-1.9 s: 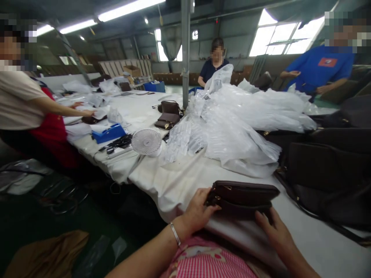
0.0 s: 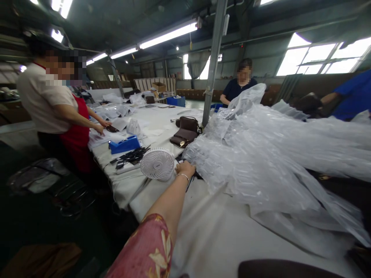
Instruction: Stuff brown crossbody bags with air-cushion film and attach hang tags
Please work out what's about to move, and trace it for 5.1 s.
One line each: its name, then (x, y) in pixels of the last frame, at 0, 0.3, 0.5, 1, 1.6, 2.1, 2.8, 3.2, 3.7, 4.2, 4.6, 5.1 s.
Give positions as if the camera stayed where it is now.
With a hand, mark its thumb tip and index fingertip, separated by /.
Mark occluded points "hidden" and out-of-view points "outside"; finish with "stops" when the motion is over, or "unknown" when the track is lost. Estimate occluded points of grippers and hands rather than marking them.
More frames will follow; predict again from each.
brown crossbody bag: (281, 270) (281, 270) (281, 270) (281, 270) (281, 270) (281, 270) (281, 270) outside outside (304, 271) outside outside
black hang tag with string: hidden hidden (182, 161) (198, 258) outside outside outside outside hidden hidden hidden hidden
left hand: (195, 166)/(188, 164) (193, 166)/(190, 166) (194, 165)/(190, 165) (201, 246)/(203, 252) outside outside outside outside outside outside outside outside

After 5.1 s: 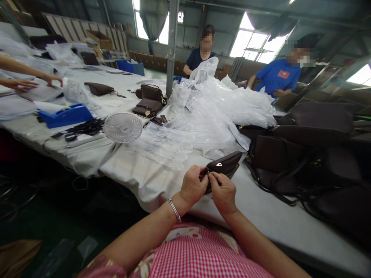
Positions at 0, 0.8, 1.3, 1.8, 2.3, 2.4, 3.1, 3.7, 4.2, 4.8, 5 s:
brown crossbody bag: (223, 168) (222, 167) (225, 169) (231, 166) stops
black hang tag with string: hidden hidden (219, 184) (216, 209) (213, 207) stops
left hand: (206, 175)/(208, 172) (206, 173)/(209, 174) (198, 168)/(199, 169) (205, 182)/(202, 182) (209, 189)/(205, 195) (208, 189)/(205, 195) (209, 190)/(205, 195) (208, 190)/(204, 194) stops
right hand: (212, 175)/(208, 175) (212, 177)/(208, 175) (215, 187)/(212, 179) (211, 195)/(207, 186) (207, 187)/(204, 190) stops

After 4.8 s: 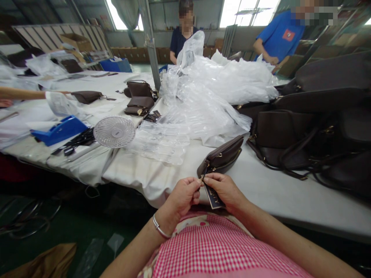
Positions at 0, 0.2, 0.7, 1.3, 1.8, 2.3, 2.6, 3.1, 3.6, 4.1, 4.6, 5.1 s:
black hang tag with string: (214, 198) (214, 198) (216, 200) (216, 195) (214, 174) (213, 171) (213, 171) (214, 171) (213, 170) (211, 168) stops
left hand: (205, 181)/(200, 186) (205, 182)/(202, 186) (200, 177)/(196, 180) (206, 181)/(203, 184) (204, 179)/(201, 176) (201, 175)/(195, 177) (200, 174)/(196, 171) (197, 172)/(194, 169) (196, 175)/(198, 177) (197, 180)/(199, 182) stops
right hand: (203, 178)/(202, 181) (203, 179)/(202, 181) (206, 181)/(203, 183) (213, 187)/(211, 186) (216, 171)/(217, 177) (205, 172)/(209, 186) (205, 172)/(211, 189) (205, 170)/(205, 187) (202, 171)/(201, 180) (204, 169)/(202, 182) (202, 173)/(204, 181) (201, 171)/(203, 184)

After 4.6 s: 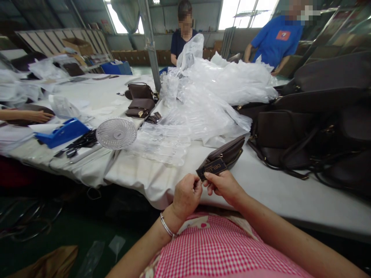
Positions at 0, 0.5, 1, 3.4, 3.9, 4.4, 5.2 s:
brown crossbody bag with long strap: hidden hidden hidden (367, 176) (367, 176) outside (268, 183)
left hand: (198, 182)/(200, 184) (198, 181)/(200, 184) (195, 169)/(194, 170) (181, 98)/(184, 100) (279, 97)/(271, 92) (278, 109)/(272, 103) (282, 159)/(295, 154)

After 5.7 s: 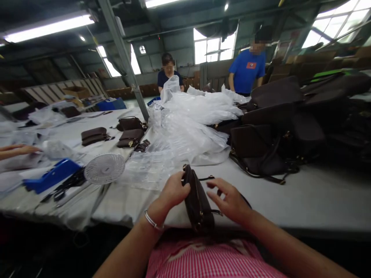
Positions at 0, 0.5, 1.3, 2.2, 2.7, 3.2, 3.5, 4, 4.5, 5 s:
brown crossbody bag with long strap: (198, 201) (194, 170) (191, 169) (192, 169) (192, 168) (192, 168) stops
left hand: (189, 184)/(193, 175) (191, 160)/(197, 158) (199, 202)/(201, 204) (204, 208)/(206, 193) (203, 200)/(204, 195) (207, 198)/(207, 203) (206, 197)/(205, 204) (220, 217)/(217, 207) (215, 203)/(209, 199) (206, 197)/(200, 192)
right hand: (209, 193)/(205, 185) (225, 197)/(221, 193) (235, 200)/(226, 200) (213, 186)/(216, 193) (208, 200)/(205, 194) (211, 200)/(208, 195) (208, 200)/(205, 195) (213, 202)/(216, 209) (229, 203)/(230, 203) (224, 198)/(223, 193)

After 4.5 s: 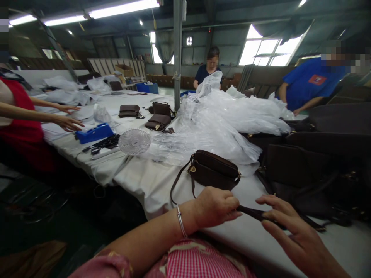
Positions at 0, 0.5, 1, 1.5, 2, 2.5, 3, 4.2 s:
brown crossbody bag with long strap: (214, 170) (214, 169) (211, 172) (211, 175) (209, 176) (209, 175) (211, 176) (201, 178)
left hand: (243, 217)/(234, 208) (230, 205)/(224, 197) (188, 167)/(189, 169) (201, 172)/(197, 177) (190, 166)/(190, 169) (186, 173)/(186, 175) (188, 164)/(187, 169) (181, 165)/(183, 165)
right hand: (259, 223)/(259, 225) (253, 216)/(251, 209) (229, 200)/(225, 210) (206, 217)/(213, 230) (247, 191)/(243, 197) (211, 204)/(208, 200) (198, 214)/(195, 219) (182, 162)/(183, 163)

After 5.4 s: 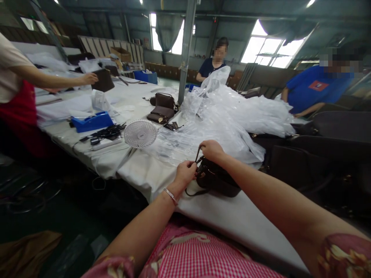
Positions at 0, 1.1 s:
right hand: (203, 151)/(200, 151) (215, 158)/(218, 156)

